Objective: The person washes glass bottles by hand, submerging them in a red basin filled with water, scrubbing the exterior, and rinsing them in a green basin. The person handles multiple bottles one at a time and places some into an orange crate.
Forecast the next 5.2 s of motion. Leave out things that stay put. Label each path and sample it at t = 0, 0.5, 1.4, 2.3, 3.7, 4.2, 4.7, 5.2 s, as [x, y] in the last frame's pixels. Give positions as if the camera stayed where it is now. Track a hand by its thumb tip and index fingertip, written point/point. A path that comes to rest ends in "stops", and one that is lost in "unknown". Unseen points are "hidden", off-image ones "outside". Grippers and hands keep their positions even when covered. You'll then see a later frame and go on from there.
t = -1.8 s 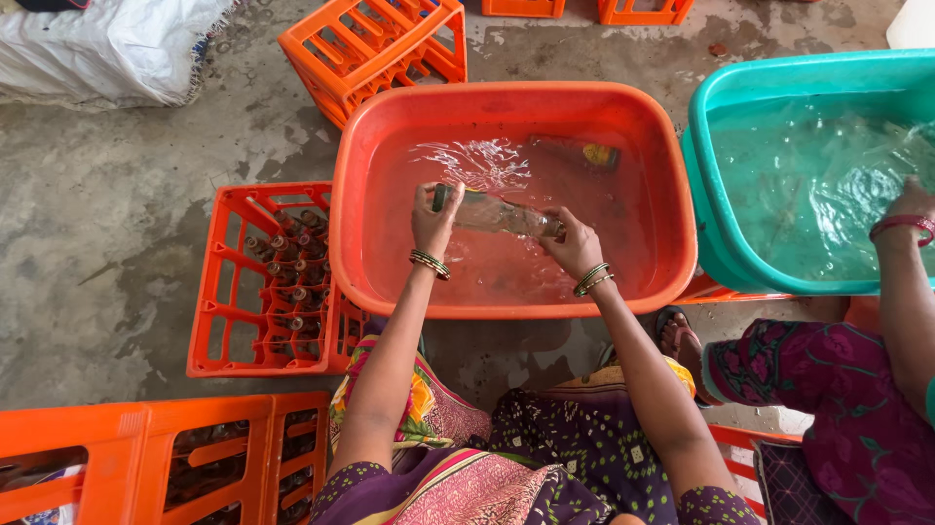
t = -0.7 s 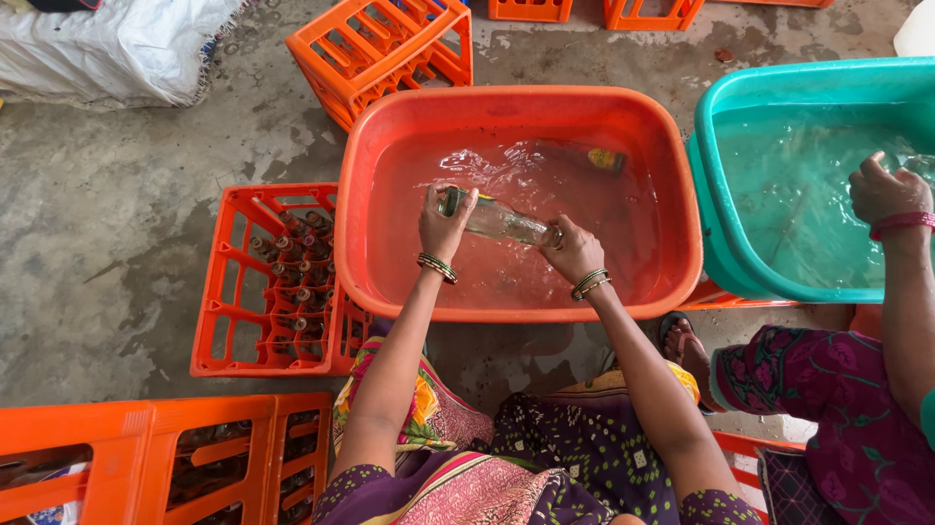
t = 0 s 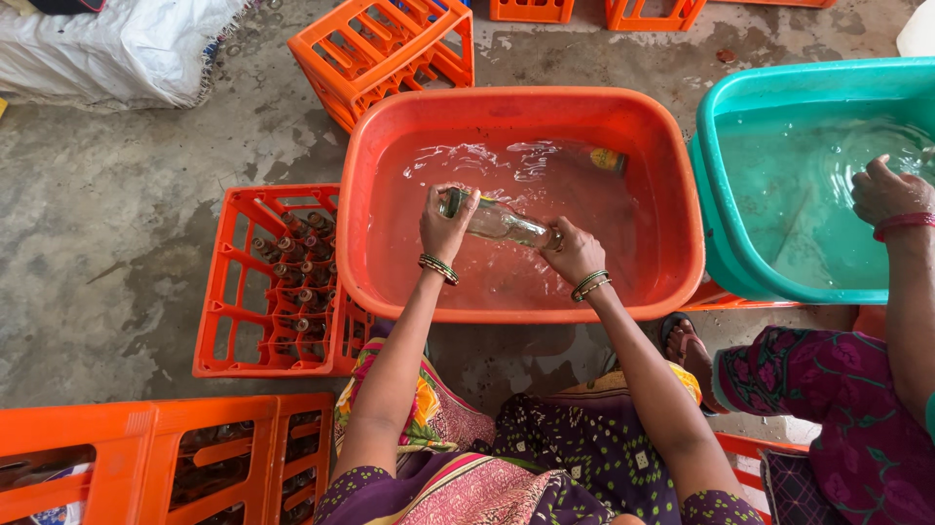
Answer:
clear glass bottle with yellow label: [497, 220] [497, 221] [496, 223] [495, 223] [495, 224] [494, 217] [472, 235] [487, 222]
left hand: [478, 195]/[455, 192] [479, 196]/[456, 193] [479, 196]/[456, 193] [480, 198]/[457, 193] [481, 199]/[457, 195] [486, 219]/[489, 181] [463, 200]/[442, 202] [482, 203]/[479, 207]
right hand: [539, 248]/[550, 226] [539, 247]/[550, 226] [538, 251]/[548, 230] [538, 248]/[549, 229] [538, 254]/[548, 231] [519, 273]/[519, 236] [568, 216]/[560, 218] [503, 225]/[513, 211]

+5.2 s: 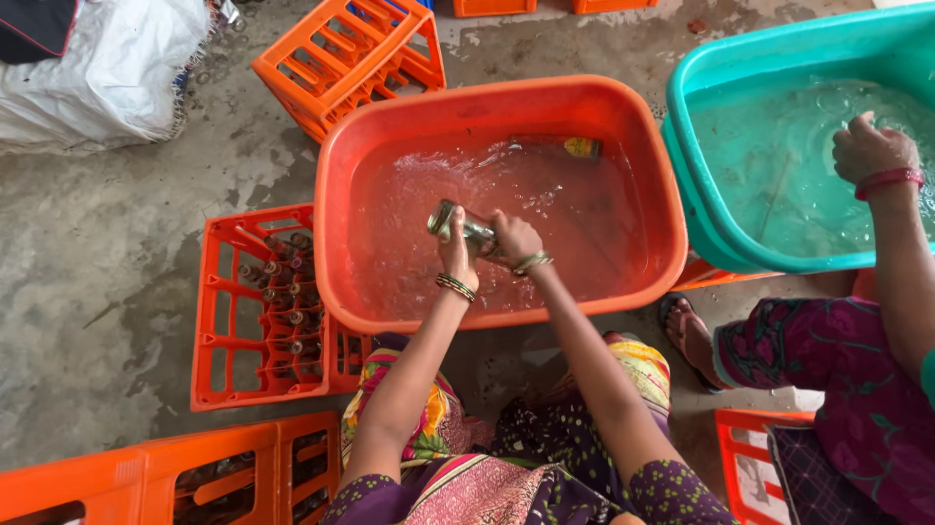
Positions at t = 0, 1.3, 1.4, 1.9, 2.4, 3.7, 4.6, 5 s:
clear glass bottle with yellow label: [467, 230] [517, 280] [516, 280] [519, 280] [522, 281] [532, 261] [522, 222] [536, 236]
left hand: [458, 213]/[457, 217] [482, 306]/[475, 278] [483, 308]/[474, 279] [488, 316]/[475, 292] [496, 313]/[483, 289] [501, 302]/[494, 274] [463, 219]/[472, 226] [481, 226]/[506, 243]
right hand: [483, 232]/[492, 216] [552, 290]/[554, 271] [549, 292]/[552, 270] [557, 286]/[556, 267] [559, 286]/[560, 268] [561, 244]/[569, 232] [585, 210]/[586, 210] [581, 206]/[590, 213]

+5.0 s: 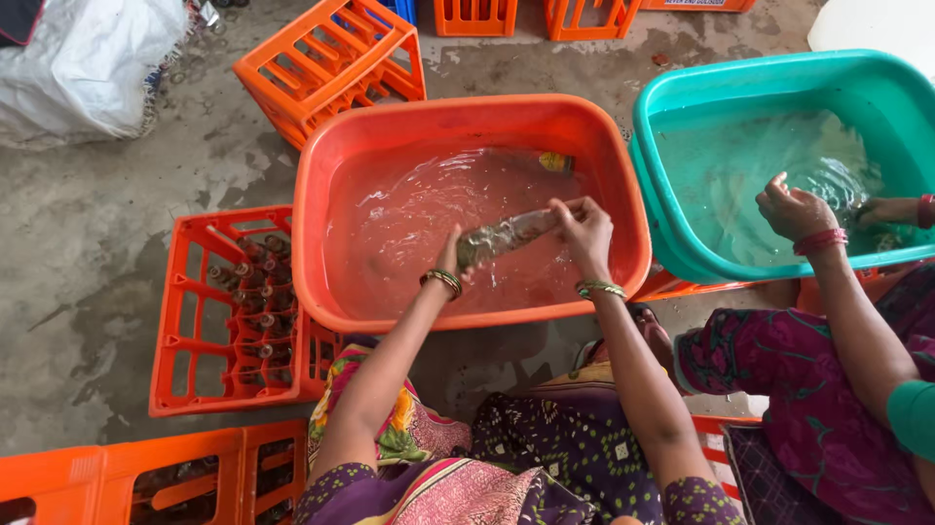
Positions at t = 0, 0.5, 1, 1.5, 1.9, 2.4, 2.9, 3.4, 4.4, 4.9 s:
clear glass bottle with yellow label: [508, 235] [481, 214] [471, 217] [467, 218] [468, 220] [467, 218] [462, 210] [448, 228] [444, 237] [431, 221]
left hand: [456, 224]/[479, 242] [426, 190]/[429, 202] [420, 184]/[422, 195] [420, 182]/[417, 191] [427, 183]/[417, 192] [436, 186]/[420, 190] [436, 208]/[459, 186] [425, 198]/[431, 210] [396, 200]/[429, 201] [383, 213]/[413, 205]
right hand: [551, 207]/[560, 215] [541, 221]/[540, 208] [516, 244]/[526, 223] [511, 246]/[521, 226] [513, 249]/[523, 228] [514, 249]/[525, 230] [501, 262]/[495, 237] [497, 203]/[489, 201] [534, 214]/[537, 215] [433, 247]/[445, 212]

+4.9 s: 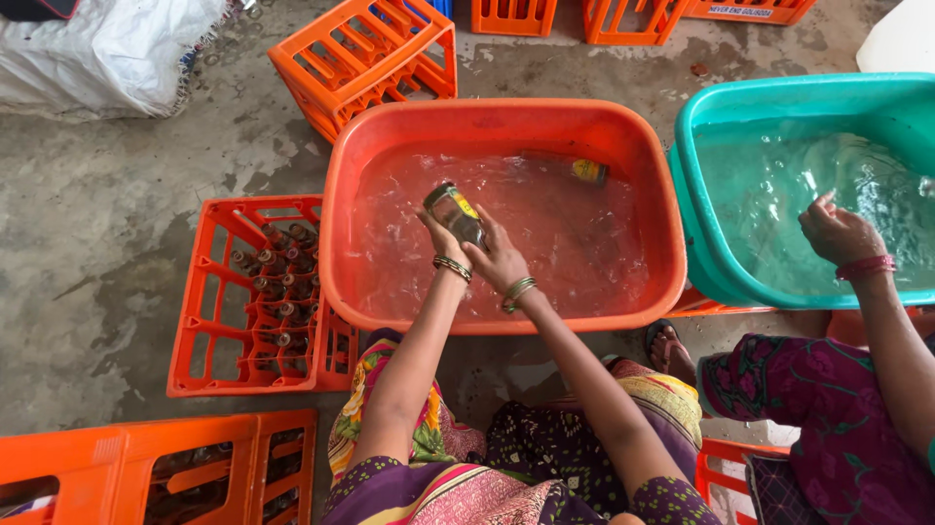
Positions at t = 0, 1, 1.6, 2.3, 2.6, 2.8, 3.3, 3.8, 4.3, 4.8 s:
clear glass bottle with yellow label: [462, 220] [528, 286] [546, 295] [524, 219] [502, 221] [503, 224] [506, 229] [511, 231] [518, 211] [482, 186]
left hand: [414, 209]/[443, 203] [500, 308]/[488, 279] [500, 311]/[498, 292] [485, 221]/[479, 206] [462, 189]/[458, 197] [466, 192]/[463, 201] [480, 194]/[465, 199] [496, 199]/[475, 201] [471, 194]/[488, 196] [514, 227]/[509, 215]
right hand: [464, 246]/[478, 212] [813, 187]/[772, 174] [690, 243]/[689, 221] [585, 217]/[584, 214] [560, 229]/[557, 240] [561, 235]/[556, 248] [553, 259]/[555, 251] [551, 270]/[559, 251] [530, 268]/[547, 265] [505, 272]/[509, 264]

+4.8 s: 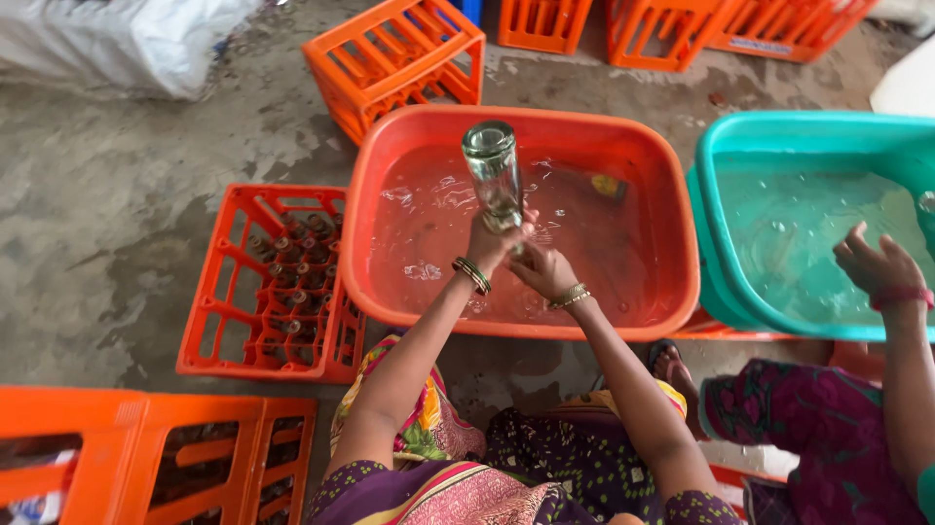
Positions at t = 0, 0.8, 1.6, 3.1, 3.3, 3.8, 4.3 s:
clear glass bottle with yellow label: [498, 181] [268, 273] hidden hidden hidden hidden hidden
clear glass bottle with yellow label: [589, 181] [589, 181] [589, 181] [566, 150] [543, 169] [529, 200] [530, 201]
left hand: [528, 222]/[523, 210] [283, 295]/[256, 297] [311, 322]/[307, 298] [493, 193]/[501, 193] [509, 189]/[539, 192] [489, 187]/[483, 208] [484, 177]/[480, 191]
right hand: [515, 268]/[520, 260] [505, 291]/[505, 291] [510, 281]/[512, 278] [569, 205]/[599, 171] [536, 202]/[564, 164] [591, 189]/[597, 166] [590, 185]/[594, 176]

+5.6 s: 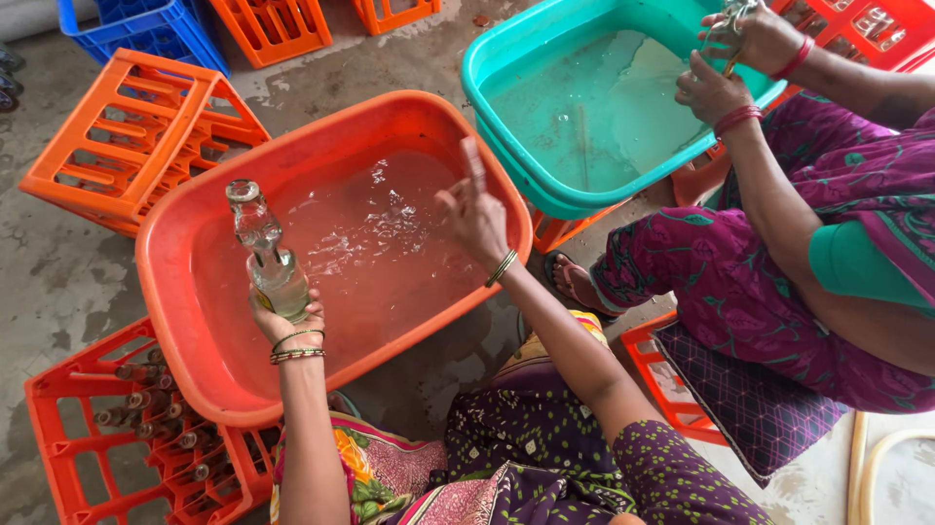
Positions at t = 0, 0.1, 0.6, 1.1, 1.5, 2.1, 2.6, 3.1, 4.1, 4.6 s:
clear glass bottle with yellow label: [267, 258] [268, 257] [261, 251] [284, 249] [363, 260] [356, 276] [378, 268] [375, 271] [349, 273] [342, 281]
left hand: [248, 284]/[288, 273] [249, 284]/[289, 273] [246, 284]/[287, 271] [257, 275]/[294, 266] [292, 258]/[305, 270] [295, 263]/[302, 274] [316, 264]/[335, 275] [305, 268]/[317, 262] [300, 258]/[295, 264] [292, 264]/[288, 272]
right hand: [444, 197]/[478, 146] [470, 172]/[520, 130] [509, 153]/[547, 125] [575, 143]/[580, 109] [410, 251]/[405, 225] [421, 267]/[414, 245] [434, 239]/[447, 250] [427, 266]/[416, 240] [418, 265]/[402, 245] [414, 269]/[404, 251]

